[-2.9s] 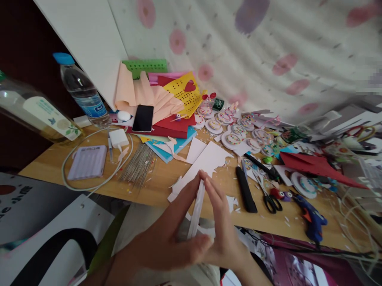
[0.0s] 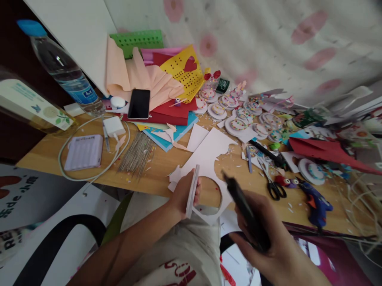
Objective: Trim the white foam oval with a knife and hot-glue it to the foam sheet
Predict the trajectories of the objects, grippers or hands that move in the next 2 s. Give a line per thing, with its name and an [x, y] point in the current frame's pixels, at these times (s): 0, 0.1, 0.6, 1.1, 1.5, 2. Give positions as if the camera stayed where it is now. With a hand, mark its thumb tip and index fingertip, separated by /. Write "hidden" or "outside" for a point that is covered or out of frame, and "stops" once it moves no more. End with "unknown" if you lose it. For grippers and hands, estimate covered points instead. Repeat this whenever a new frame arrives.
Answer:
white foam oval: [193, 191] [190, 191] [189, 188] [190, 192] [192, 196] [192, 203]
black utility knife: [246, 211] [245, 199] [241, 190] [231, 213] [231, 216] [250, 176]
right hand: [235, 226]/[234, 196] [239, 219]/[238, 190] [250, 200]/[234, 191] [244, 221]/[236, 205] [259, 217]/[235, 213] [267, 194]/[257, 180]

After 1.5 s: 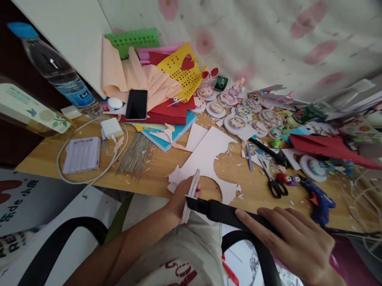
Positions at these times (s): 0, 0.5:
black utility knife: [230, 216] [249, 175]
right hand: [259, 216]/[234, 213] [267, 193]/[256, 179]

